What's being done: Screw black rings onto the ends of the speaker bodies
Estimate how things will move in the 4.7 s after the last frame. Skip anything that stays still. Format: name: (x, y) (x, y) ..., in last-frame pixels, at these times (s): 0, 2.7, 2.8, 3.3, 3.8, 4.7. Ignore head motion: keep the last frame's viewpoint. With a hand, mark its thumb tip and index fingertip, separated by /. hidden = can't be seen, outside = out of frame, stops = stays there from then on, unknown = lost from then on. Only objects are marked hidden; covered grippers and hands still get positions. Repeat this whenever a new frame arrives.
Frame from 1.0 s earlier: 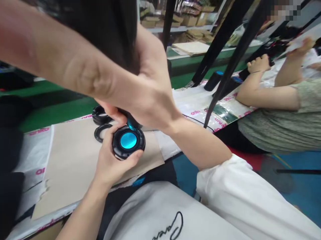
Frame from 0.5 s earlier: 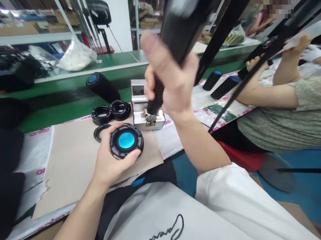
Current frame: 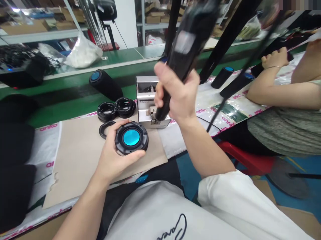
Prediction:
black electric screwdriver: (182, 57) (178, 56) (169, 68) (132, 54) hidden hidden
left hand: (145, 150)/(128, 123) (144, 148)/(125, 121) (144, 150)/(125, 121) (144, 151)/(120, 119) (145, 151)/(125, 126) (148, 157)/(123, 110)
right hand: (152, 65)/(159, 83) (152, 39)/(164, 73) (145, 62)/(158, 82) unknown

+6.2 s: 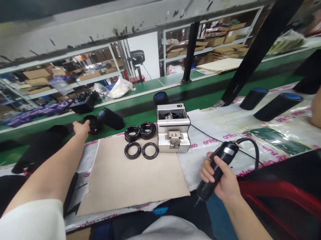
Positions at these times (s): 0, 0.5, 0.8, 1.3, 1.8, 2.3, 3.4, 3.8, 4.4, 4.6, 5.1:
black electric screwdriver: (217, 170) (216, 171) (215, 171) (203, 164) (147, 183) (150, 179) (162, 166) (163, 162) (178, 162) (175, 161) (135, 185)
black cylindrical speaker body: (111, 119) (109, 117) (102, 123) (83, 138) (99, 176) hidden (130, 189) (137, 188) (140, 177) (139, 176) (132, 168)
black plastic ring: (150, 151) (150, 151) (150, 151) (150, 151) (150, 151) (147, 162) (153, 168) (150, 163) (160, 153) (151, 158) (132, 167)
right hand: (213, 157)/(208, 157) (211, 157)/(207, 157) (211, 157)/(207, 157) (185, 162)/(189, 156) (159, 188)/(149, 176) (156, 184)/(149, 173) (154, 179)/(157, 168) (150, 173)/(156, 163) (157, 167)/(167, 155) (153, 175)/(159, 162) (142, 191)/(132, 177)

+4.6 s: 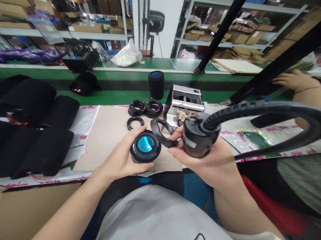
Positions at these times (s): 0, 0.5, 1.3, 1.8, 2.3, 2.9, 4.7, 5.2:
black electric screwdriver: (197, 138) (151, 151) (163, 136) (165, 139) (162, 137) (267, 105) (264, 68) (214, 79)
black cylindrical speaker body: (146, 147) (140, 138) (146, 144) (146, 145) (144, 145) (144, 144) (164, 138) (164, 138)
black plastic ring: (163, 133) (142, 137) (144, 144) (143, 145) (142, 146) (144, 144) (166, 139) (165, 139)
left hand: (152, 163)/(146, 127) (155, 163)/(139, 120) (155, 164)/(140, 123) (156, 165)/(141, 120) (155, 165)/(139, 120) (154, 155)/(142, 128) (175, 151)/(164, 123) (174, 151)/(164, 123)
right hand: (169, 146)/(176, 136) (157, 158)/(150, 144) (149, 159)/(146, 124) (149, 160)/(151, 135) (149, 157)/(152, 133) (249, 94)/(252, 95) unknown

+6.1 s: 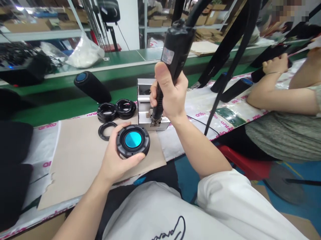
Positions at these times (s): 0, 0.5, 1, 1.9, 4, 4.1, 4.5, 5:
black electric screwdriver: (170, 70) (181, 48) (176, 81) (195, 54) hidden hidden (182, 66) (190, 68)
black cylindrical speaker body: (133, 141) (132, 142) (133, 141) (132, 143) (135, 149) (129, 143) (132, 142) (131, 142)
black plastic ring: (133, 141) (132, 143) (133, 142) (132, 144) (134, 149) (128, 143) (132, 142) (131, 143)
left hand: (146, 152)/(129, 124) (146, 153)/(129, 125) (146, 153)/(129, 125) (146, 154)/(129, 126) (145, 151)/(134, 137) (144, 152)/(130, 129) (144, 152)/(129, 124) (144, 153)/(128, 125)
right hand: (157, 61)/(158, 81) (170, 21)/(167, 65) (168, 71)/(164, 85) unknown

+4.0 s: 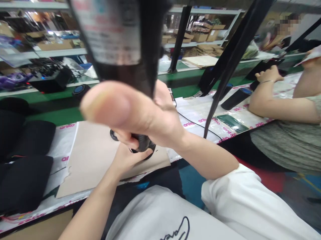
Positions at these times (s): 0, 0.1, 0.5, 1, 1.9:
black electric screwdriver: hidden hidden (185, 78) (191, 80) (141, 66)
black cylindrical speaker body: (144, 146) (139, 140) (142, 139) stops
black plastic ring: (143, 146) (139, 140) (142, 140) stops
left hand: (153, 148)/(143, 136) (152, 148)/(140, 129) (152, 148)/(139, 124) stops

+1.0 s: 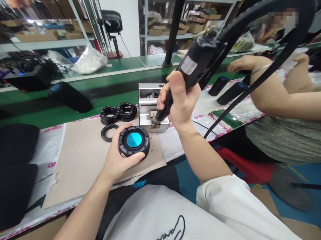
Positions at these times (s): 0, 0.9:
black electric screwdriver: (187, 75) (117, 55)

